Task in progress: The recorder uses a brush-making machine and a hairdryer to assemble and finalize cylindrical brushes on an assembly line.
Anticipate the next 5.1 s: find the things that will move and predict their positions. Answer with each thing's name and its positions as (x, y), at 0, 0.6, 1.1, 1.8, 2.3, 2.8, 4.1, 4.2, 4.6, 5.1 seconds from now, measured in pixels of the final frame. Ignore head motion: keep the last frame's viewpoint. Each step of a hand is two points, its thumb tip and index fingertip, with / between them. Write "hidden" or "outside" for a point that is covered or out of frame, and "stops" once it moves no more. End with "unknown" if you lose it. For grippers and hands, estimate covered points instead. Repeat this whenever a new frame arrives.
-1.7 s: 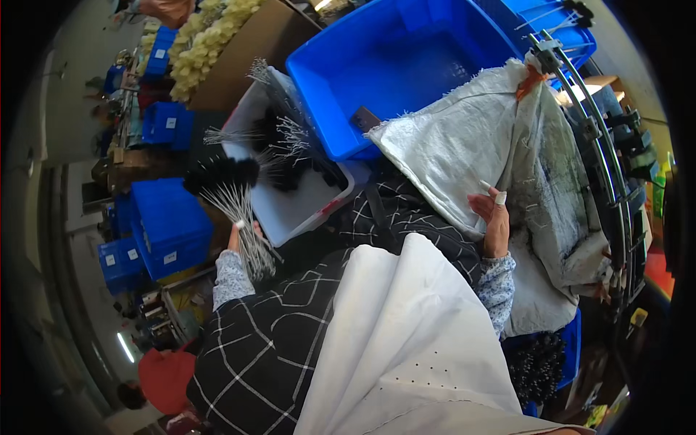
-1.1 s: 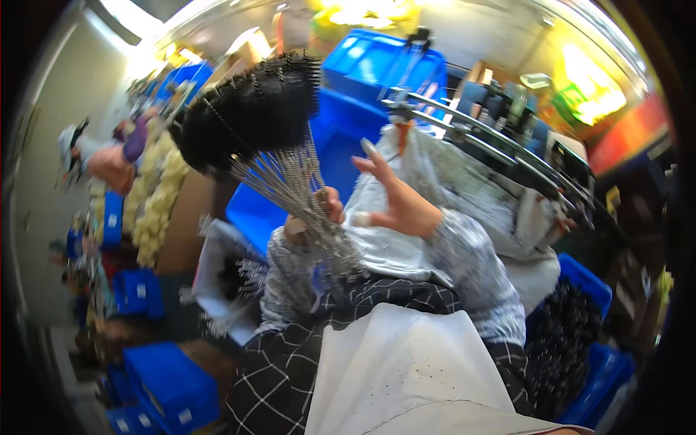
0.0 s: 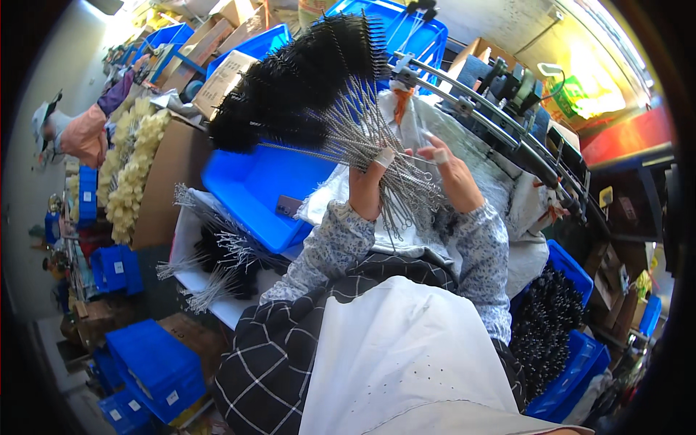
bundle of black wire-handled brushes: (332, 125) (347, 131) (335, 130) (295, 117) (232, 139) (273, 154) (309, 156) (313, 152) (310, 157) (306, 158)
black hairdryer: hidden hidden hidden (601, 237) (619, 296) (576, 227) (554, 220) (561, 218) (575, 207) (546, 197)
left hand: (388, 155)/(390, 140) (381, 163)/(403, 158) (361, 159)/(376, 154) (339, 151)/(345, 147) (289, 173)/(272, 165) (310, 205)/(300, 192) (335, 216)/(325, 195) (336, 215)/(326, 195) (336, 216)/(325, 194) (331, 209)/(327, 195)
right hand: (436, 152)/(425, 146) (445, 168)/(424, 151) (560, 214)/(566, 217) (581, 234)/(576, 237) (604, 298)/(600, 293) (588, 254)/(591, 249) (555, 241)/(580, 234) (556, 238)/(582, 232) (551, 237)/(578, 224) (529, 231)/(556, 213)

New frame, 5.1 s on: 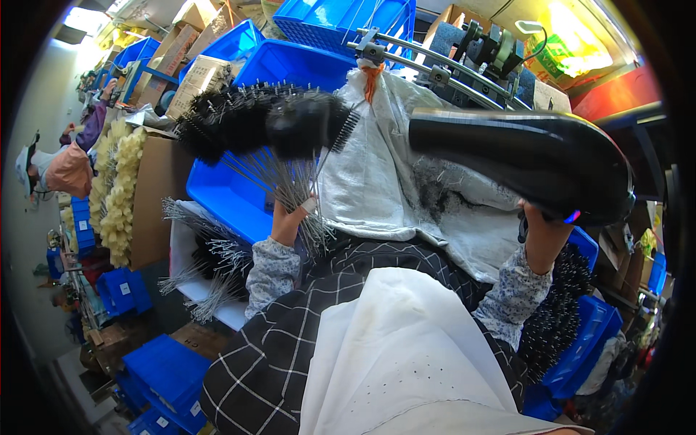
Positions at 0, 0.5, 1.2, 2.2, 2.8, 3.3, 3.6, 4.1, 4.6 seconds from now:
bundle of black wire-handled brushes: (277, 154) (228, 164) (219, 153) (278, 152) (273, 166) (239, 125) (278, 128) (348, 150) (349, 163)
black hairdryer: (538, 163) (565, 174) (574, 169) (588, 173) (580, 181) (588, 174) (587, 168) (581, 173) (566, 198)
left hand: (310, 203)/(304, 188) (271, 219)/(280, 204) (274, 211)/(274, 192) (223, 186)/(208, 174) (195, 185)/(197, 188) (245, 167)/(229, 155) (359, 152)/(368, 134) (400, 160)/(407, 153) (421, 193)/(426, 201)
right hand: (523, 201)/(551, 179) (557, 198)/(570, 183) (561, 200)/(574, 185) (569, 202)/(575, 187) (571, 214)/(578, 198) (568, 206)/(574, 193) (564, 204)/(565, 197) (565, 206)/(563, 202) (556, 223)/(565, 211)

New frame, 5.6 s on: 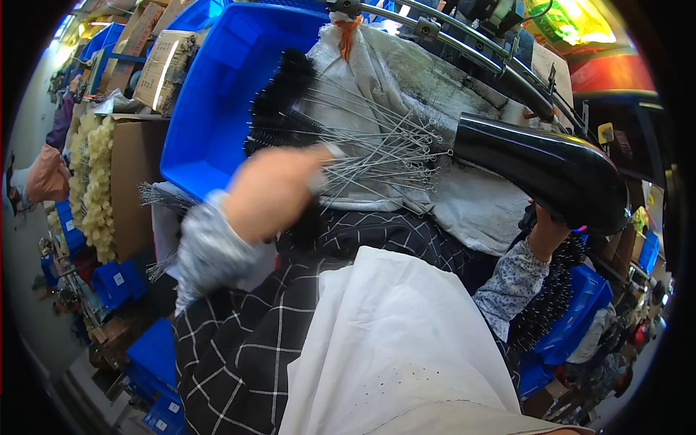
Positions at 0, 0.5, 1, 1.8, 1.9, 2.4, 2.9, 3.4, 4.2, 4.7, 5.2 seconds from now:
bundle of black wire-handled brushes: (326, 136) (320, 148) (321, 147) (312, 145) (313, 147) (317, 135) (308, 145) (314, 152) (325, 148) (325, 144) (326, 143)
black hairdryer: (555, 174) (558, 177) (561, 179) (564, 174) (557, 190) (548, 202) (540, 179) (536, 179) (548, 157) (539, 156) (551, 158)
left hand: (316, 182)/(328, 157) (280, 116)/(279, 108) (262, 58)/(272, 62) (275, 72)/(282, 54) (277, 95)/(286, 63) (263, 81)/(256, 58) (309, 251)/(322, 219) (252, 139)/(256, 141) (311, 246)/(318, 206) (269, 116)/(268, 102) (257, 66)/(250, 54)
right hand: (530, 194)/(564, 183) (536, 199)/(566, 190) (536, 194)/(567, 185) (529, 201)/(559, 193) (535, 200)/(564, 191) (550, 198)/(573, 191) (529, 205)/(555, 194) (529, 190)/(551, 178) (535, 185)/(553, 172) (519, 182)/(559, 167) (530, 185)/(561, 173)

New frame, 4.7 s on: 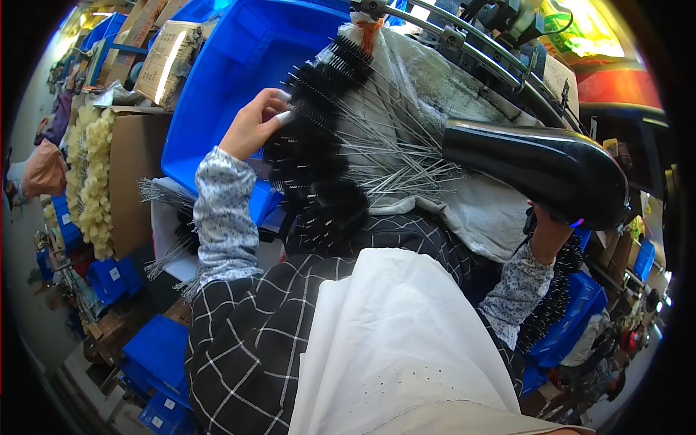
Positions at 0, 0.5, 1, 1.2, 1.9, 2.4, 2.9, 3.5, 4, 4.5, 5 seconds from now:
bundle of black wire-handled brushes: (343, 147) (346, 146) (355, 149) (343, 138) (346, 130) (337, 132) (335, 134) (345, 133) stops
black hairdryer: (549, 172) (560, 174) (550, 192) (543, 181) (551, 197) (549, 200) (505, 56) (638, 153) (637, 295) (571, 228) hidden
left hand: (287, 114)/(286, 100) (278, 61)/(272, 48) (330, 173)/(324, 139) (353, 212)/(373, 191) (330, 69)/(362, 58) (261, 122)/(253, 120) (250, 128)/(271, 122) (263, 162)/(260, 165) (348, 85)/(346, 89) (317, 98)/(317, 101) (277, 129)/(276, 131)
right hand: (529, 196)/(567, 184) (539, 199)/(568, 189) (537, 203)/(564, 193) (534, 205)/(559, 193) (534, 220)/(561, 210) (535, 200)/(574, 185) (516, 123)/(556, 74) (616, 191)/(614, 191) (621, 278)/(623, 275) (590, 233)/(587, 232) (574, 189)/(580, 185)

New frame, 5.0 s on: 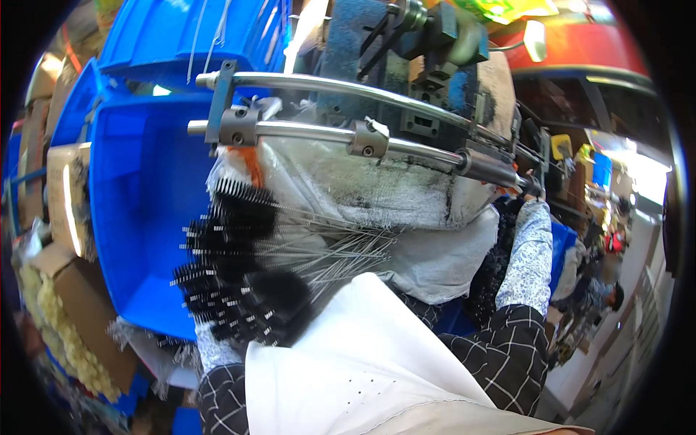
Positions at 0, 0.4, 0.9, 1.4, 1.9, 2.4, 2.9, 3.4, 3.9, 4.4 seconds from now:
bundle of black wire-handled brushes: (272, 261) (272, 261) (272, 261) (272, 261) (265, 259) (272, 257) (273, 291) (297, 282) (275, 251) (290, 277)
black cylindrical wire-handled brush: hidden hidden hidden hidden hidden hidden (497, 201) (527, 214) (515, 152) (512, 126)
left hand: (201, 222)/(201, 221) (165, 315)/(159, 312) (151, 330)/(133, 310) (165, 292)/(167, 280) (193, 285)/(208, 277) (202, 268)/(213, 260) (155, 320)/(151, 303) (349, 261)/(352, 222) (295, 305)/(318, 252) (297, 310)/(296, 265)
right hand: (522, 175)/(526, 168) (498, 127)/(499, 122) (492, 142)/(497, 132) (540, 214)/(545, 211) (334, 219)/(335, 195) (335, 216)/(332, 202) (445, 229)/(454, 213) (481, 260)/(492, 216) (505, 134)/(508, 122) (492, 100)/(493, 89)

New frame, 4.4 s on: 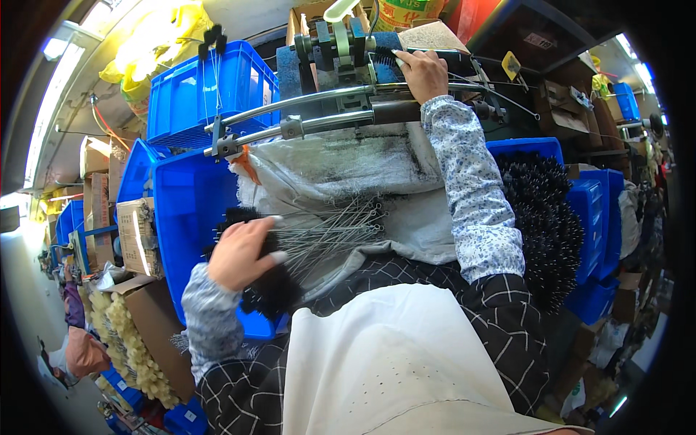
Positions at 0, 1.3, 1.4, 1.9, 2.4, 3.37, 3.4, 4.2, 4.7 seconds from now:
black cylindrical wire-handled brush: (433, 72) (417, 70) (407, 69) (382, 60) (428, 50) hidden hidden hidden hidden
black cylindrical wire-handled brush: hidden (168, 295) (176, 292) (264, 246) (246, 248) (235, 213) (234, 211) (274, 221) (428, 76)
white woven sack: (353, 196) (353, 196) (353, 196) (353, 196) (353, 196) (375, 206) (375, 207) (350, 202) (350, 202)
left hand: (279, 255)/(273, 220) (101, 307)/(99, 291) (115, 306)/(110, 288) (191, 250)/(198, 241) (171, 253)/(175, 244) (174, 221)/(178, 215) (175, 221)/(179, 216) (222, 248)/(219, 243) (222, 242)/(215, 232)
right hand: (401, 62)/(399, 54) (394, 69)/(398, 53) (388, 69)/(390, 53) (361, 73)/(363, 56) (437, 47)/(443, 40) (426, 276)/(422, 267) (432, 282)/(427, 274) (293, 238)/(285, 209) (402, 72)/(396, 64)

